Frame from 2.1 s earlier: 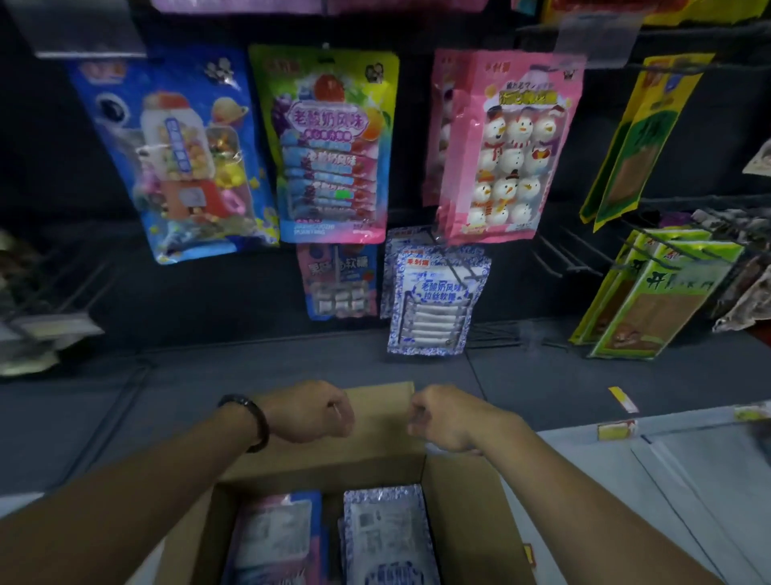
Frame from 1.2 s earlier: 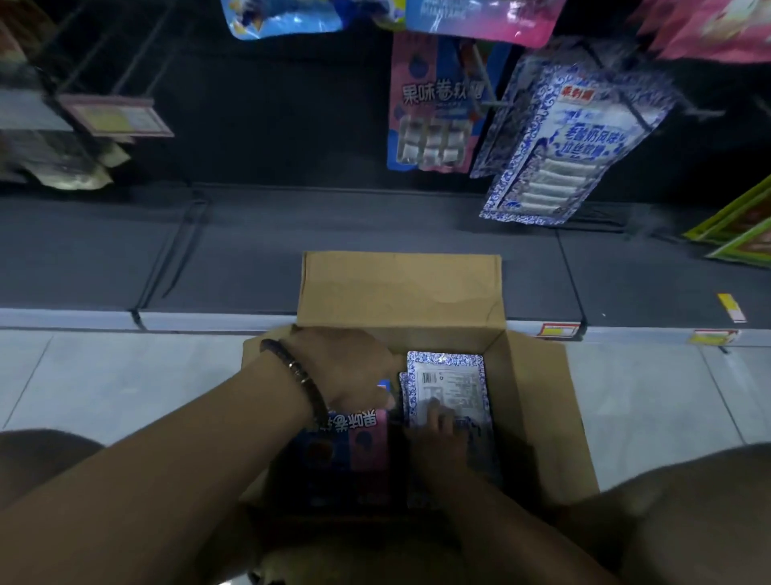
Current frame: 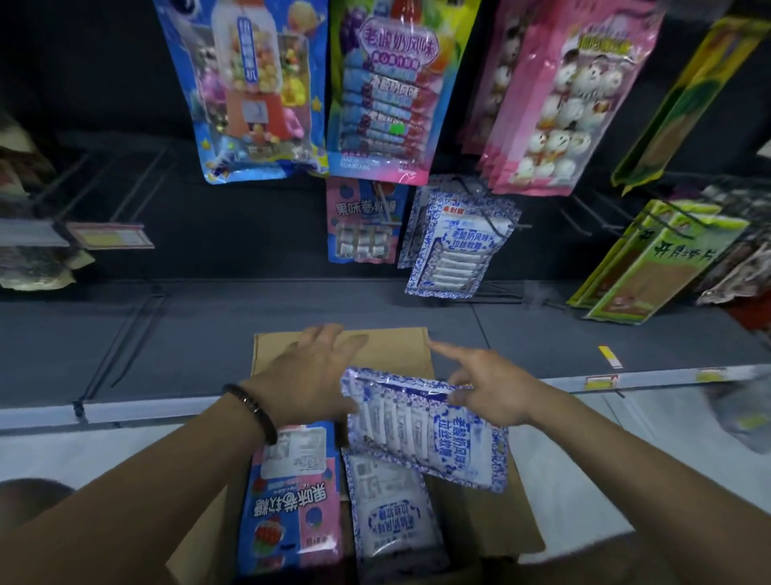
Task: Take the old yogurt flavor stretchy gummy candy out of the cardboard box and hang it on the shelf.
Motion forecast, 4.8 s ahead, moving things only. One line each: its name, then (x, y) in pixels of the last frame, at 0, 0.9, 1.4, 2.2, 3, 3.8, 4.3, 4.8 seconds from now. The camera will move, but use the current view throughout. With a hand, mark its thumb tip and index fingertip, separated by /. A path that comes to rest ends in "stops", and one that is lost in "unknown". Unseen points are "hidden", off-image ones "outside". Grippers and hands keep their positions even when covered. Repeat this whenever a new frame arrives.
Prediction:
blue-and-white yogurt gummy pack: (424, 428) (401, 344) (452, 340) (503, 279) (476, 258) (464, 257) stops
blue-and-white yogurt gummy pack: (393, 513) (393, 513) (393, 513) (393, 513) (393, 513) (393, 513) (386, 503) (379, 495)
left hand: (358, 407)/(365, 336) (368, 335)/(371, 322) (424, 268)/(441, 299) (482, 233)/(478, 245) (462, 201)/(436, 205) (375, 378)/(367, 383) (332, 422)/(329, 418) (331, 433)/(328, 415)
right hand: (446, 398)/(424, 338) (453, 313)/(452, 315) (505, 279)/(501, 303) (545, 245)/(542, 269) (501, 261)/(505, 256) (438, 351)/(437, 360) (390, 502)/(403, 490) (387, 505)/(411, 487)

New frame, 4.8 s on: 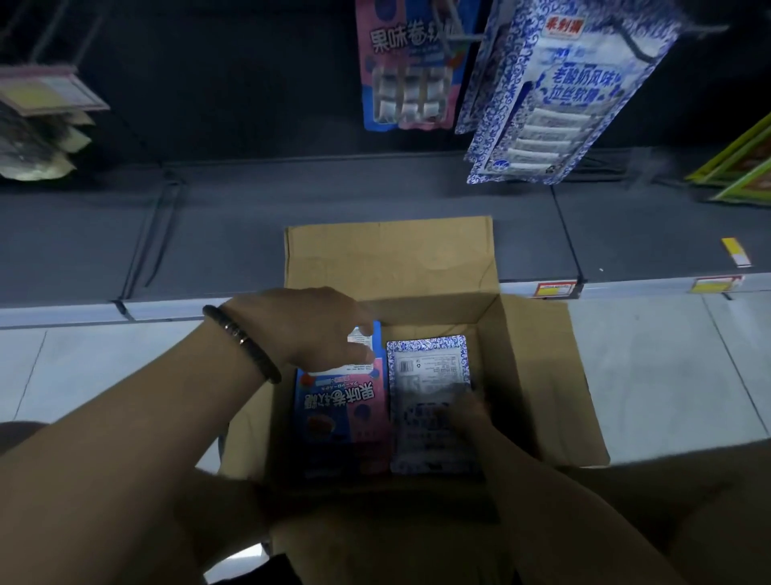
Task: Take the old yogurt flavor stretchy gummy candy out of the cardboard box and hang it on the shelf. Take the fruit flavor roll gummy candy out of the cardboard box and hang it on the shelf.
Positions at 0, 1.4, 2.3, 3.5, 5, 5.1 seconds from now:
blue-and-white yogurt gummy pack: (431, 404) (366, 198) (502, 304) (611, 153) (579, 113) (579, 113)
left hand: (377, 355)/(373, 329) (358, 210)/(365, 200) (427, 212)/(421, 223) (586, 58)/(534, 49) (316, 387)/(309, 363) (320, 387)/(321, 349)
right hand: (437, 406)/(463, 388) (449, 240)/(479, 236) (505, 221)/(532, 231) (707, 68)/(702, 79) (374, 412)/(382, 415) (370, 418)/(380, 415)

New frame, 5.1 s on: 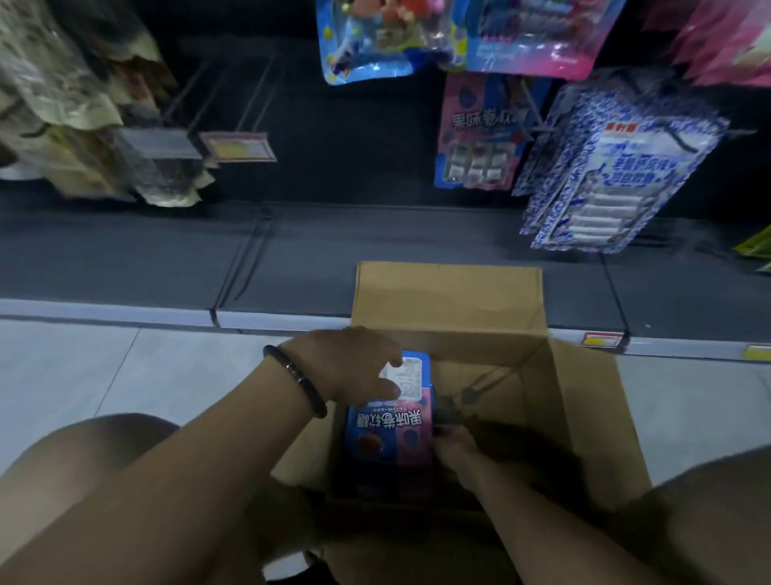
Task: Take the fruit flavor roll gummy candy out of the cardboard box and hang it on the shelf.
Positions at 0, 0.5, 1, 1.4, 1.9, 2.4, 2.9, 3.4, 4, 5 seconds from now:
pink-and-blue fruit roll gummy pack: (390, 419) (384, 403) (420, 394) (492, 230) (464, 178) (455, 287) (474, 255) (514, 242) (513, 198) (500, 151)
left hand: (402, 387)/(399, 359) (400, 374)/(393, 353) (381, 336)/(367, 332) (426, 246)/(403, 233) (432, 242)/(441, 228) (438, 272)/(443, 243) (423, 202)/(423, 197) (481, 176)/(489, 193) (483, 145)/(493, 160) (446, 280)/(416, 282)
right hand: (416, 443)/(423, 443) (401, 418)/(421, 413) (446, 356)/(435, 366) (529, 233)/(505, 239) (454, 280)/(440, 274) (457, 285)/(450, 251) (516, 238)/(513, 232) (583, 172)/(562, 189) (583, 133)/(572, 164) (514, 256)/(504, 258)

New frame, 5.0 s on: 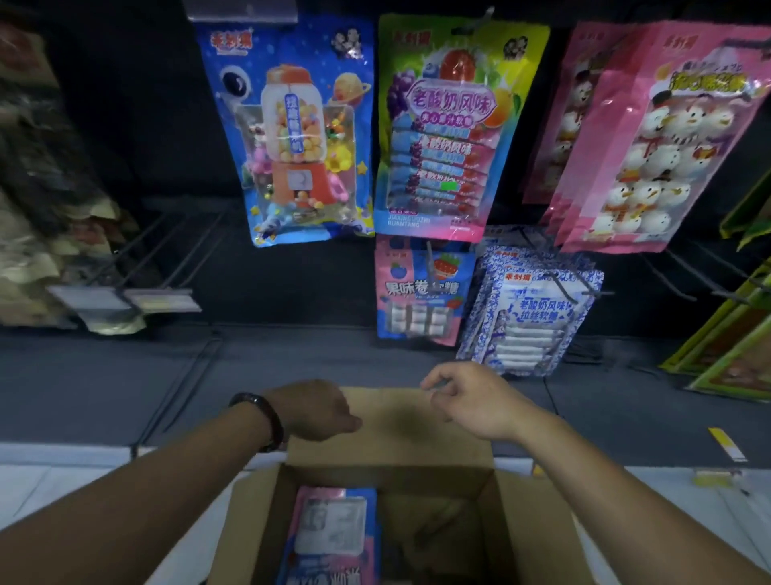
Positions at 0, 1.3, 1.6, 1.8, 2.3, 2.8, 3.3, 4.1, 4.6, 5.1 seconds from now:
pink-and-blue fruit roll gummy pack: (330, 539) (336, 575) (357, 564) (375, 503) (351, 390) (379, 433) (408, 377) (414, 401) (429, 335) (427, 318)
left hand: (364, 420)/(341, 418) (282, 471)/(255, 462) (292, 472)/(267, 459) (326, 452)/(307, 456) (352, 387)/(368, 376) (369, 431)/(378, 415) (341, 354)/(338, 373) (372, 326)/(383, 333) (391, 287)/(399, 296) (391, 273)/(399, 282)
right hand: (429, 394)/(422, 395) (346, 569)/(359, 571) (361, 536)/(358, 536) (378, 479)/(373, 475) (349, 432)/(354, 407) (405, 411)/(426, 321) (457, 365)/(456, 356) (478, 327)/(470, 347) (484, 279)/(476, 291) (480, 280)/(480, 268)

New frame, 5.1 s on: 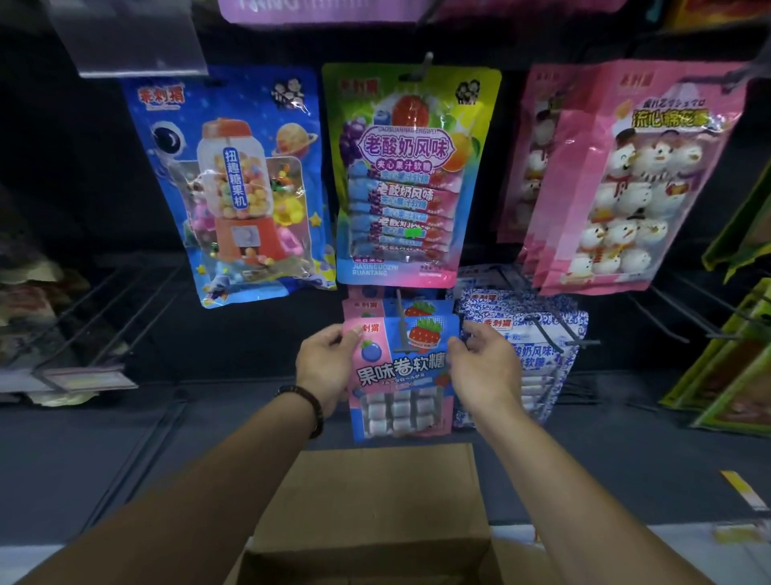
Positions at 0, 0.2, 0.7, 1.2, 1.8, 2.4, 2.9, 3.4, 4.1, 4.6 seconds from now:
pink-and-blue fruit roll gummy pack: (401, 376) (398, 362) (396, 346) stops
pink-and-blue fruit roll gummy pack: outside outside outside outside outside outside (302, 470) (339, 491) (360, 468) (388, 489)
left hand: (358, 330)/(367, 340) (359, 320)/(367, 328) (343, 403)/(337, 400) outside outside/(228, 584) outside/(227, 581) (328, 488)/(337, 486) (307, 486)/(302, 470) (277, 419)/(279, 412) (337, 402)/(349, 411)
right hand: (453, 335)/(453, 321) (433, 354)/(432, 346) (410, 440)/(405, 451) outside outside outside outside/(284, 521) (375, 482)/(377, 396) (398, 458)/(390, 448) (433, 404)/(422, 423)

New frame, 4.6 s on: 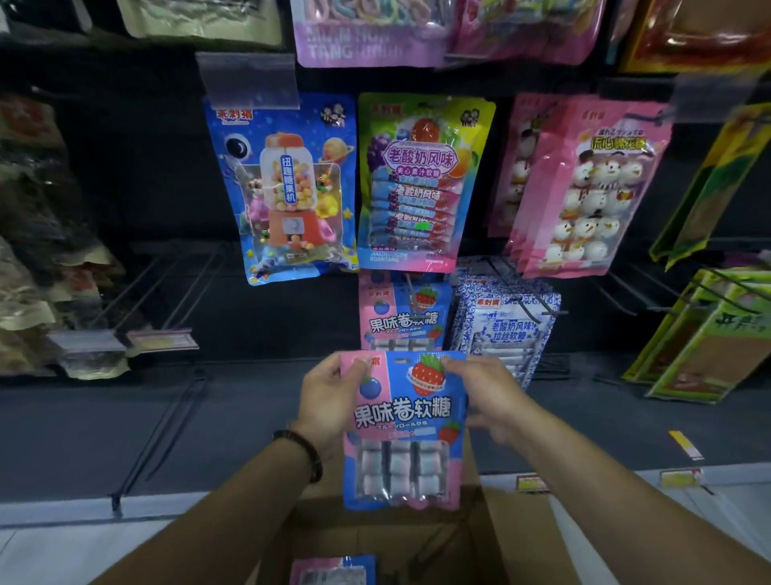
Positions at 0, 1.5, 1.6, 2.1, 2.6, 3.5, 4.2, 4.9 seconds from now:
pink-and-blue fruit roll gummy pack: (402, 429) (404, 336) (408, 330) stops
pink-and-blue fruit roll gummy pack: (333, 572) (333, 572) (333, 572) (333, 572) outside (348, 427) (353, 378) (412, 461)
left hand: (365, 358)/(374, 365) (363, 316)/(361, 339) (359, 360)/(351, 382) (279, 521)/(270, 519) (287, 494)/(274, 491) (389, 425)/(390, 455) (349, 395)/(358, 387) (402, 395)/(412, 395)
right hand: (440, 359)/(431, 374) (410, 405)/(411, 403) (403, 429)/(400, 433) outside outside (389, 423)/(390, 447) (406, 411)/(401, 407) (421, 391)/(430, 390)

